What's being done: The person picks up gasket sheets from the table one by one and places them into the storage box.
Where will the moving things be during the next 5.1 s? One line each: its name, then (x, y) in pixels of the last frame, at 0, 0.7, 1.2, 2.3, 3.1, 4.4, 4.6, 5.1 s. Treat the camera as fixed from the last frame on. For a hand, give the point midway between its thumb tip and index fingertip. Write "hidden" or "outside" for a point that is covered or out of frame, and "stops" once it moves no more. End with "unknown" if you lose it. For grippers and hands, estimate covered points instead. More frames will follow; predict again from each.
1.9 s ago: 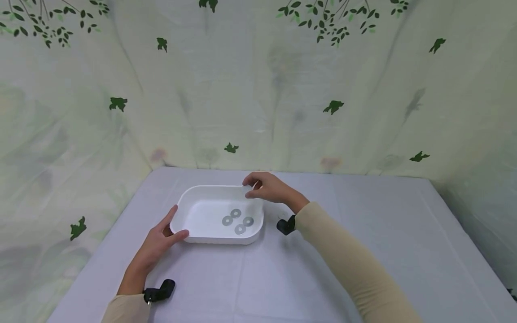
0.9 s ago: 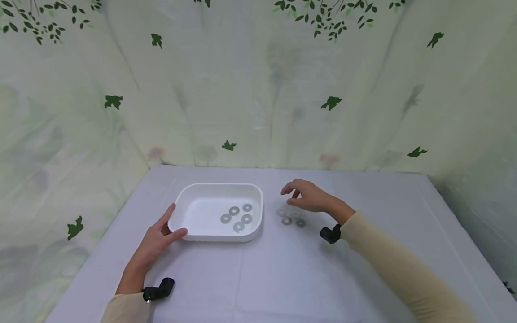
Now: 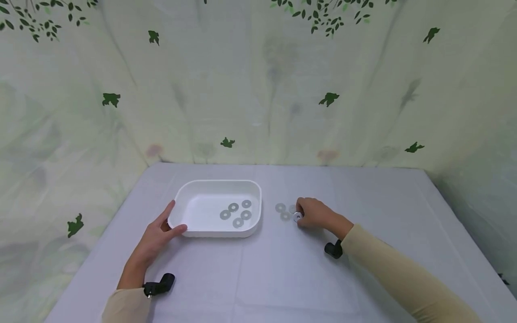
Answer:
round metal washer gasket: (297, 216) (298, 217) (295, 210) (273, 181) (246, 179) (218, 190) (220, 209) (220, 209)
right hand: (293, 218) (289, 220) (286, 212) (263, 183) (238, 181) (207, 191) (209, 186) (260, 180)

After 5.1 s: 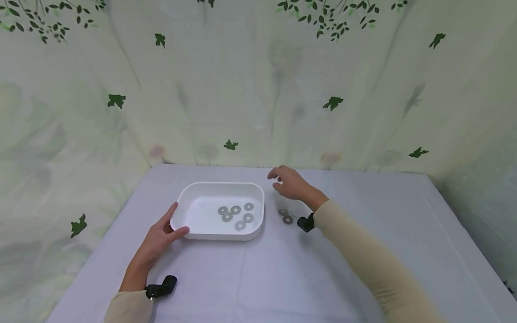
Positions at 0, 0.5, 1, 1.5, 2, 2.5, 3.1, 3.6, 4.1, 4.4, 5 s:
round metal washer gasket: (296, 212) (296, 212) (295, 213) (295, 213) (295, 213) (295, 213) (294, 211) (295, 198) (287, 184) (276, 178) (249, 186)
right hand: (263, 183) (284, 205) (290, 214) (288, 214) (288, 214) (287, 214) (287, 213) (286, 200) (277, 186) (265, 180) (240, 188)

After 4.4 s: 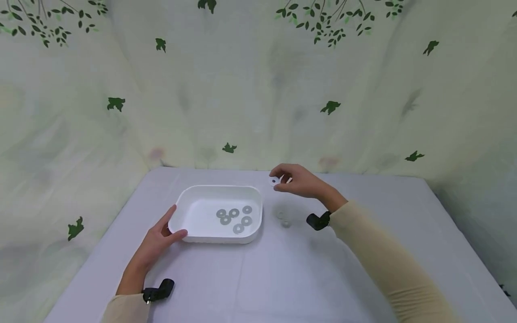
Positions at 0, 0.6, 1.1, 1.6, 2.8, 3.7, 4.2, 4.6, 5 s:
round metal washer gasket: (274, 180) (248, 188) (223, 205) (221, 212) hidden (222, 232) stops
right hand: (264, 183) (239, 190) (215, 207) (214, 214) (219, 208) (273, 201) (274, 216) (283, 221) (286, 219)

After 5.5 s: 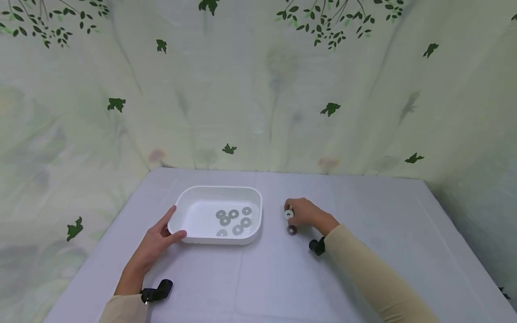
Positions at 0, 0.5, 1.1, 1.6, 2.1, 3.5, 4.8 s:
round metal washer gasket: (288, 214) (286, 205) (264, 175) (225, 193) (208, 213) (213, 229) (213, 229)
right hand: (281, 216) (278, 206) (255, 177) (216, 196) (199, 215) (243, 208) (287, 226)

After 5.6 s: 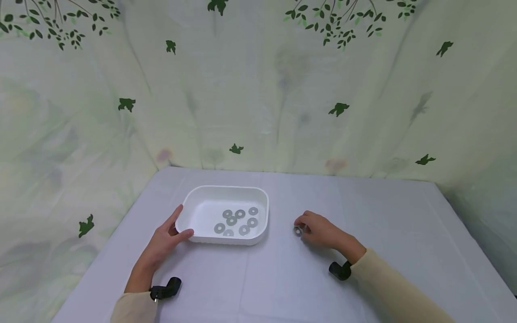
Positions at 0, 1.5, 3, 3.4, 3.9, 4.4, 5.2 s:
round metal washer gasket: (298, 231) (297, 231) (269, 189) (255, 189) (225, 194) (214, 203) (211, 200)
right hand: (292, 231) (289, 231) (259, 191) (244, 192) (216, 197) (206, 204) (203, 202)

